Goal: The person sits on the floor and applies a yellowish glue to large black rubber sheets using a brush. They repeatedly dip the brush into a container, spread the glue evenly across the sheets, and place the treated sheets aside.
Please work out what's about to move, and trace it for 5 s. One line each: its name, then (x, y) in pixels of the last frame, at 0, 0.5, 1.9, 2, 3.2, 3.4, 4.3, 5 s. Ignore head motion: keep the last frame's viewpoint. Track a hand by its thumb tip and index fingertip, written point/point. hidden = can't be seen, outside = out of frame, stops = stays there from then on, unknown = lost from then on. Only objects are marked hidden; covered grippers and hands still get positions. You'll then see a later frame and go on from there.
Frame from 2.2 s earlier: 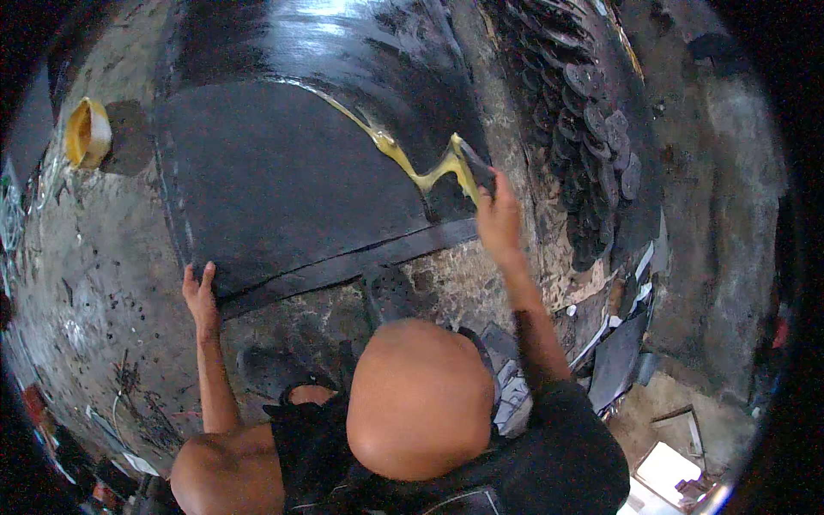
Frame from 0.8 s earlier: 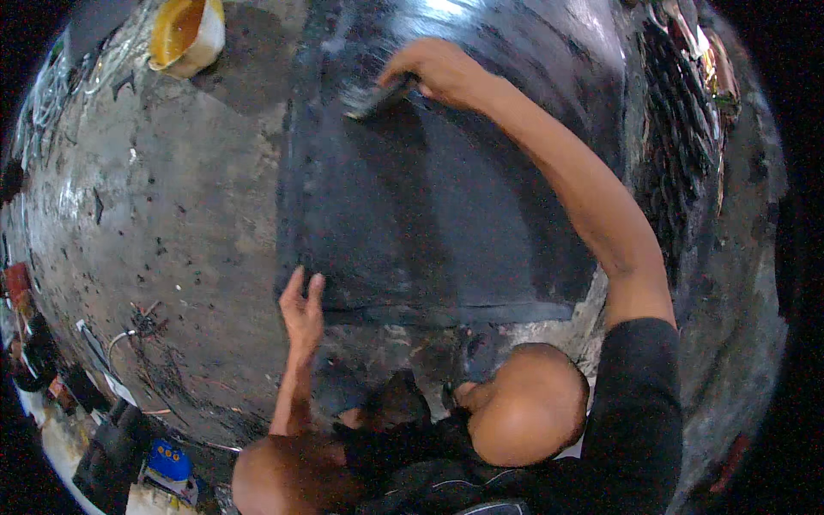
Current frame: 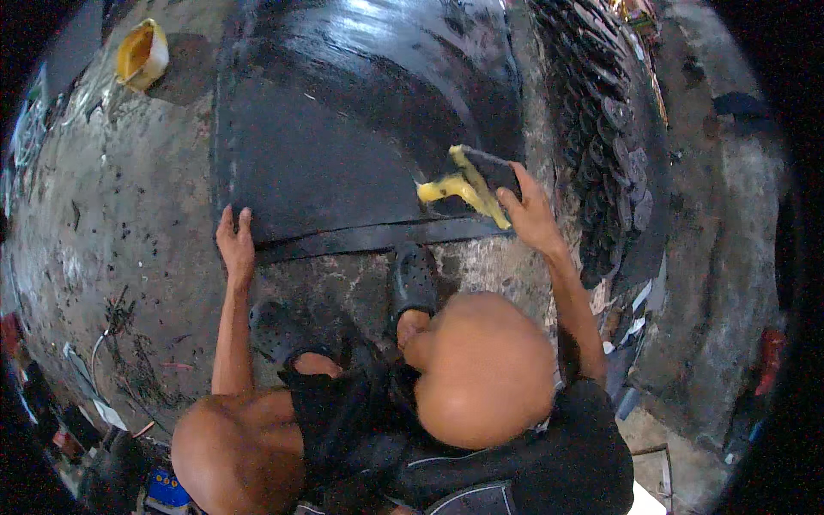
flat black glue spreader: (485, 180) (440, 161) (259, 239) (260, 242) (338, 190) (369, 139) (456, 89) (453, 163)
left hand: (241, 212)/(226, 206) (245, 217)/(235, 207) (254, 276)/(260, 270) (252, 284)/(257, 276) (245, 303)/(242, 294) (245, 299)/(243, 289) (236, 301)/(235, 293) (170, 314)/(168, 305)
right hand: (493, 190)/(493, 171) (436, 177)/(444, 180) (292, 235)/(270, 228) (292, 237)/(270, 230) (350, 205)/(340, 196) (372, 135)/(368, 123) (467, 93)/(460, 89) (485, 161)/(465, 153)

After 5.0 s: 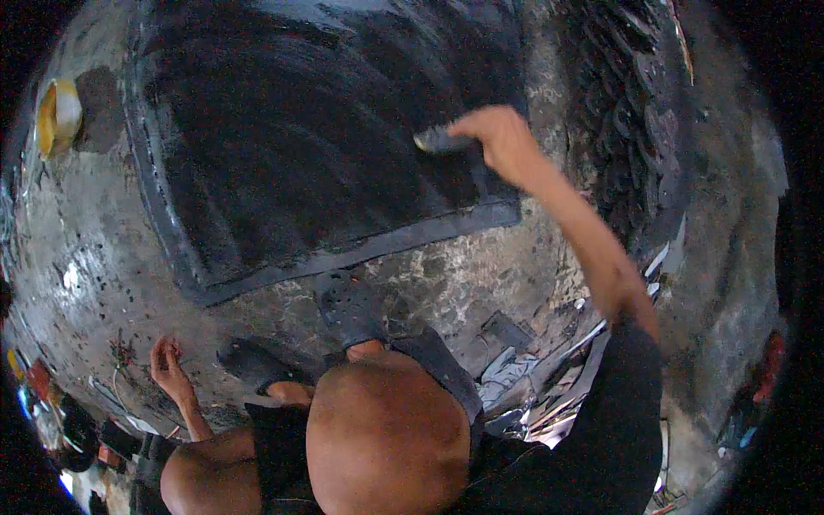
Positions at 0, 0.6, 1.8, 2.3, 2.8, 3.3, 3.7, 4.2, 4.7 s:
flat black glue spreader: (440, 139) hidden (45, 126) stops
large black rubber sheet: (328, 116) (328, 116) (328, 116) (348, 17) outside hidden hidden hidden hidden
left hand: (166, 344)/(163, 334) (113, 237)/(99, 236) (120, 242)/(107, 235) (207, 258)/(194, 250) (170, 261)/(181, 274) unknown

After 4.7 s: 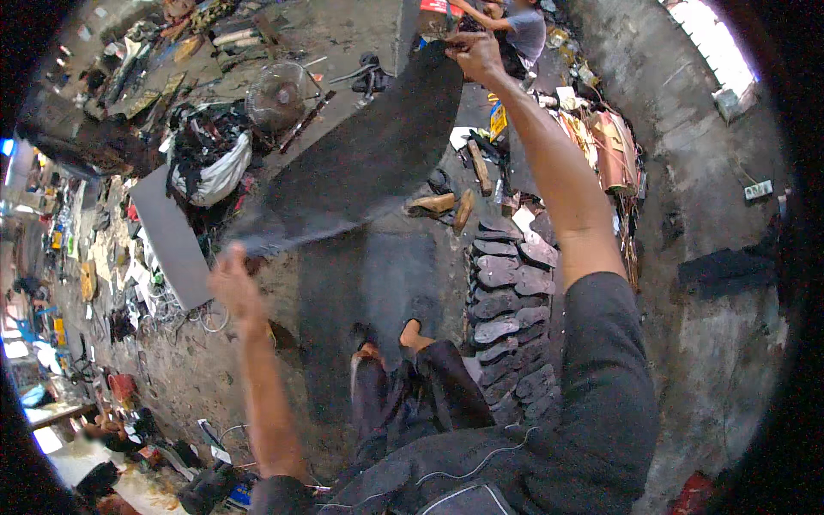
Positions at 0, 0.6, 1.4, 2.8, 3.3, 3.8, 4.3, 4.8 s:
large black rubber sheet: (354, 161) (408, 164) (428, 184) (401, 164) stops
large black rubber sheet: (367, 296) (367, 296) (367, 296) (367, 296) (367, 296) (360, 356) (359, 350) (362, 314)
left hand: (228, 249)/(231, 256) (427, 274)/(433, 273) (480, 261)/(471, 268) (281, 456)/(280, 453) (296, 391)/(293, 387) (301, 392)/(295, 391) (297, 415)/(296, 409) (246, 431)/(247, 429)
right hand: (440, 50)/(440, 39) (493, 114)/(493, 109) (507, 133)/(511, 128) (408, 455)/(409, 456) (419, 436)/(412, 436) (403, 413)/(404, 414) (396, 440)/(397, 439) (343, 385)/(344, 378)

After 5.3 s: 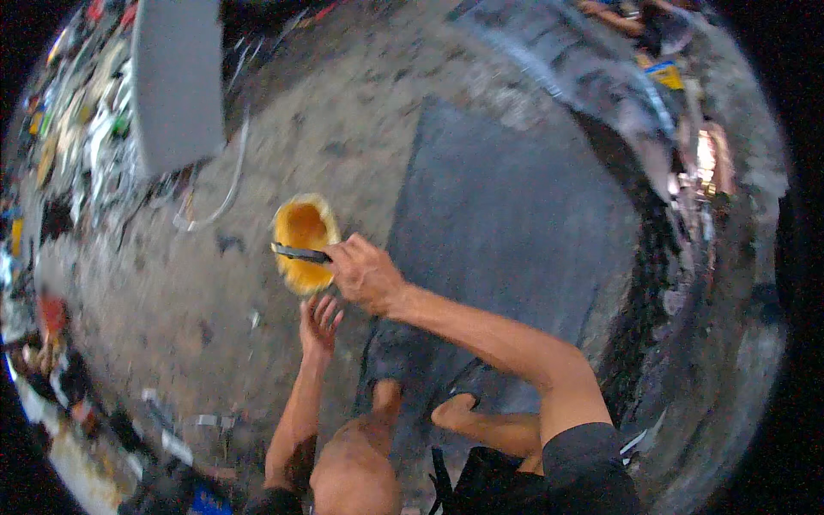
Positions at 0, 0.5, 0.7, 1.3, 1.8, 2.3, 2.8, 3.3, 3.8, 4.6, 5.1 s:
yellow and white glue tub: (306, 242) (295, 226) (362, 207) (626, 238) (650, 253) (662, 262) (671, 264) (343, 164) (262, 199) (292, 186) (292, 186)
flat black glue spreader: (303, 254) (569, 269) (561, 349) (582, 337) (607, 313) (649, 282) (625, 271) (561, 248) (601, 350) (593, 246) (607, 185)
left hand: (304, 299)/(316, 292) (282, 257)/(275, 241) (304, 239)/(301, 217) (595, 213)/(588, 194) (628, 240)/(627, 199) (639, 240)/(635, 209) (649, 245)/(635, 222) (288, 181)/(288, 167) (260, 212)/(256, 204) (440, 159)/(436, 135) (444, 162)/(441, 138)
right hand: (332, 269)/(326, 251) (574, 277)/(578, 265) (567, 355)/(568, 349) (589, 344)/(587, 337) (608, 318)/(608, 314) (639, 284)/(646, 283) (616, 290)/(630, 281) (569, 246)/(567, 241) (597, 364)/(608, 353) (599, 245)/(601, 258) (602, 187)/(610, 187)

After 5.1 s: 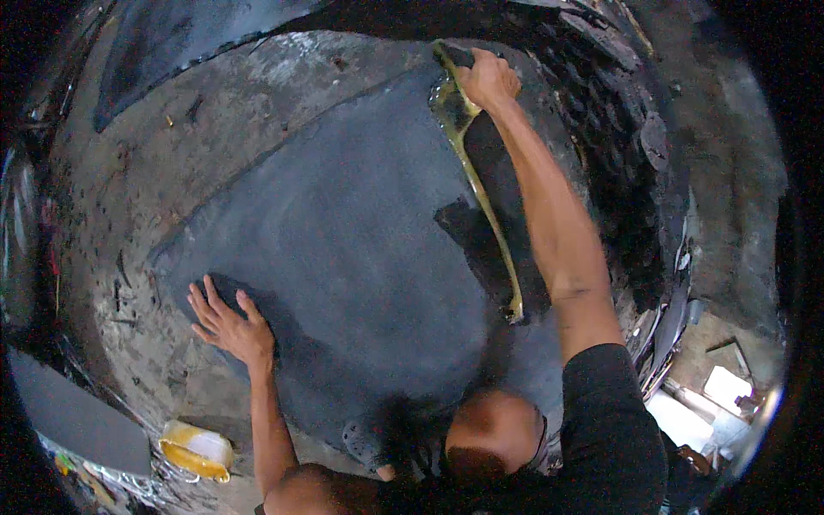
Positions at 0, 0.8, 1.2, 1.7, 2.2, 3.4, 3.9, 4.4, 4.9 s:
yellow and white glue tub: (196, 451) (196, 451) (196, 451) (196, 451) (196, 451) (196, 451) (193, 445) (218, 460) (218, 460)
flat black glue spreader: (453, 62) (555, 318) (561, 331) (497, 151) (400, 83) (212, 333) (426, 193) (440, 156) (207, 313)
left hand: (236, 293)/(205, 279) (188, 294)/(172, 281) (163, 269)/(164, 268) (201, 304)/(187, 304) (193, 298)/(176, 296) (276, 407)/(250, 410) (209, 434)/(223, 469) (322, 446)/(302, 447) (350, 423)/(321, 427)
right hand: (448, 71)/(461, 57) (570, 320)/(561, 311) (563, 336)/(569, 336) (491, 146)/(510, 159) (408, 83)/(419, 56) (208, 309)/(204, 318) (454, 170)/(426, 172) (437, 168)/(458, 150) (219, 319)/(210, 297)

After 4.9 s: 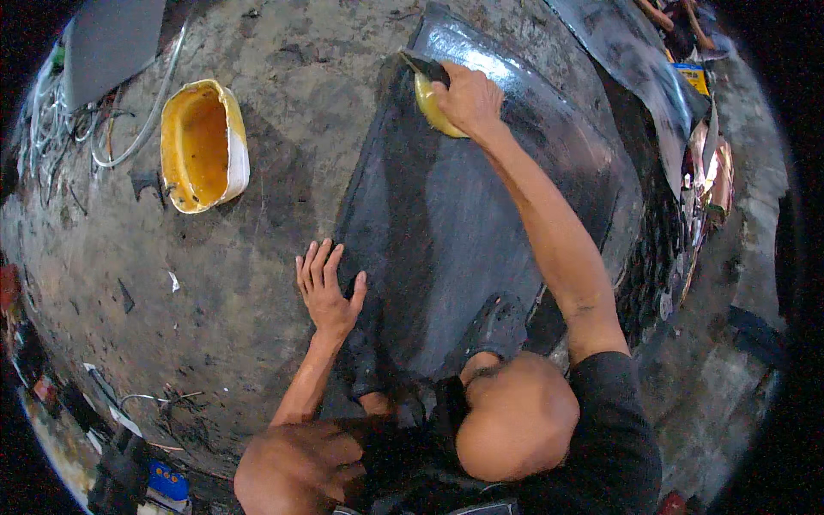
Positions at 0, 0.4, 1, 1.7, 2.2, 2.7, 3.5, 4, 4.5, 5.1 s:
yellow and white glue tub: (203, 145) (203, 145) (203, 145) (203, 145) (203, 145) (203, 145) (198, 272) (194, 282) stops
flat black glue spreader: (426, 70) (398, 122) (561, 270) (421, 111) (373, 172) (543, 301) (435, 175) (345, 268) (510, 314) (493, 409)
left hand: (360, 273)/(339, 246) (355, 270)/(334, 243) (345, 259)/(328, 228) (334, 300)/(321, 293) (266, 231)/(209, 222) (218, 200)/(164, 215) (241, 284)/(184, 281) (273, 373)/(249, 355) (263, 446)/(252, 434) (288, 398)/(287, 386)
right hand: (433, 81)/(440, 70) (432, 111)/(411, 105) (564, 294)/(568, 281) (420, 127)/(439, 115) (399, 152)/(379, 146) (558, 317)/(554, 300) (430, 194)/(448, 181) (367, 263)/(346, 253) (539, 314)/(525, 306) (504, 421)/(501, 409)

